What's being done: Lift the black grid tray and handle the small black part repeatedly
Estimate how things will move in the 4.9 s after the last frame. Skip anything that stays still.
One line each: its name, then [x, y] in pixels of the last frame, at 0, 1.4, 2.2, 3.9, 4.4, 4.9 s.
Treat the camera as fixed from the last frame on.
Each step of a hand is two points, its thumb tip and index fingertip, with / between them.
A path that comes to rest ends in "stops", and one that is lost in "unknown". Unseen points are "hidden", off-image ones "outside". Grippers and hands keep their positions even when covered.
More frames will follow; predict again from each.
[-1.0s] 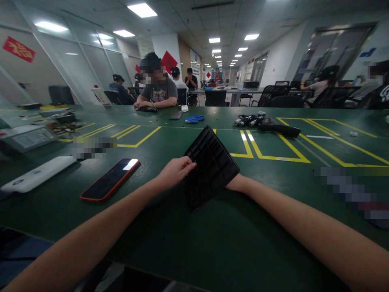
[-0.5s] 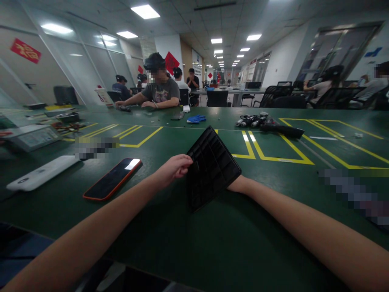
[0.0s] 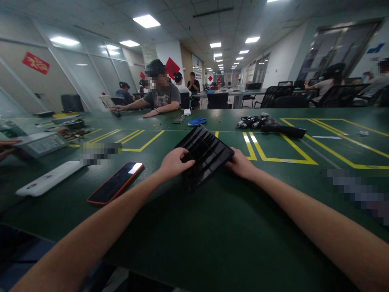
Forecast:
black grid tray: [202, 157] [171, 142] [171, 142] [218, 165] stops
left hand: [193, 160]/[188, 155] [210, 191]/[215, 187] [169, 141]/[171, 142] [208, 171]/[205, 163] [197, 154]/[194, 162] [204, 161]/[202, 163]
right hand: [228, 157]/[226, 150] [256, 150]/[257, 143] [257, 152]/[257, 147] [214, 171]/[206, 160] [215, 172]/[208, 157] [212, 171]/[203, 159]

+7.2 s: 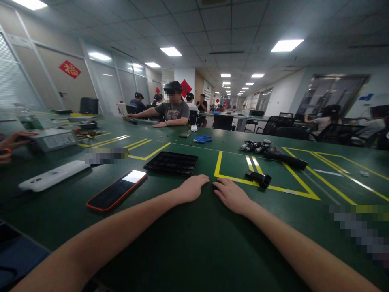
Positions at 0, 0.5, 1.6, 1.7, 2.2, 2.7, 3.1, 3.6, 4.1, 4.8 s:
black grid tray: [171, 163] [171, 163] [171, 163] [180, 162] [186, 167] [220, 173] [227, 181] stops
left hand: [202, 186]/[211, 183] [214, 196]/[216, 191] [173, 156]/[173, 159] [176, 156]/[172, 161] [186, 168]/[178, 168] [211, 177]/[210, 170] [214, 184]/[213, 177] [201, 171]/[201, 172] [207, 180]/[209, 178] [212, 177]/[208, 181]
right hand: [214, 191]/[212, 184] [255, 176]/[257, 172] [254, 177]/[256, 171] [254, 176]/[256, 171] [253, 176]/[255, 171] [223, 182]/[221, 172] [220, 188]/[214, 182] stops

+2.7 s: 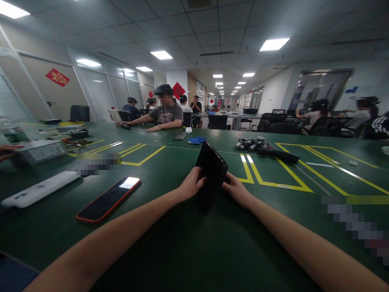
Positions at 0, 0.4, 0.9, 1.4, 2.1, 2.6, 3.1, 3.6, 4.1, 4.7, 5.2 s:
black grid tray: [211, 174] [218, 182] [216, 181] [216, 182] [216, 182] [217, 182] [203, 168] [175, 164] stops
left hand: [205, 178]/[204, 172] [208, 185]/[207, 178] [195, 172]/[194, 174] [201, 182]/[202, 180] [205, 178]/[202, 182] [206, 182]/[203, 177] [197, 172]/[191, 167] [175, 160]/[172, 158] [204, 183]/[211, 181] [198, 183]/[199, 185] [175, 154]/[176, 157]
right hand: [217, 182]/[215, 173] [214, 189]/[208, 183] [214, 189]/[206, 179] stops

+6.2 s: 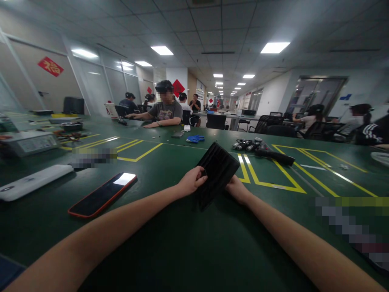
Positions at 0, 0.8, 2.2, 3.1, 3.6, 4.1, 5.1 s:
left hand: [207, 177]/[205, 174] [197, 170]/[196, 171] [204, 173]/[201, 178] [203, 171]/[200, 178] [205, 177]/[202, 183] [203, 172]/[201, 178] [196, 170]/[197, 172]
right hand: [215, 183]/[214, 175] [214, 188]/[205, 176] [214, 188]/[205, 182] [214, 187]/[205, 182] [213, 188]/[205, 182] [214, 187]/[205, 177] [212, 187]/[204, 177]

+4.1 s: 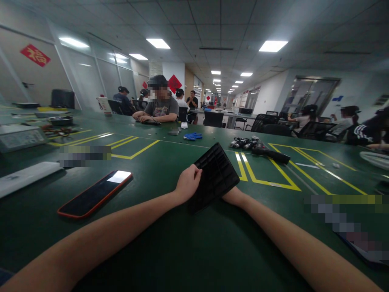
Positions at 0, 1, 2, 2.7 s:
black grid tray: [213, 176] [212, 177] [167, 167] [162, 166]
left hand: [201, 170]/[199, 176] [193, 168]/[195, 170] [164, 168]/[156, 169] [195, 193]/[203, 187]
right hand: [212, 185]/[203, 175] [210, 185]/[202, 175] [234, 175]/[234, 164] [212, 190]/[209, 178]

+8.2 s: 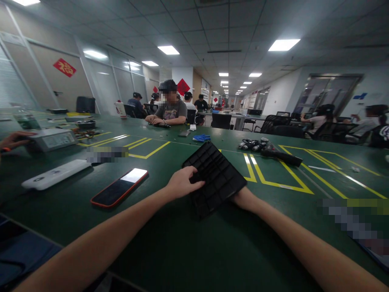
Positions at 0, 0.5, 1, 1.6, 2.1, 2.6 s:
black grid tray: [214, 178] [179, 169] stops
left hand: [202, 182]/[196, 175] [178, 162]/[174, 163] [205, 194]/[214, 187] [217, 205]/[214, 203] [193, 175]/[194, 174] [177, 169]/[167, 169]

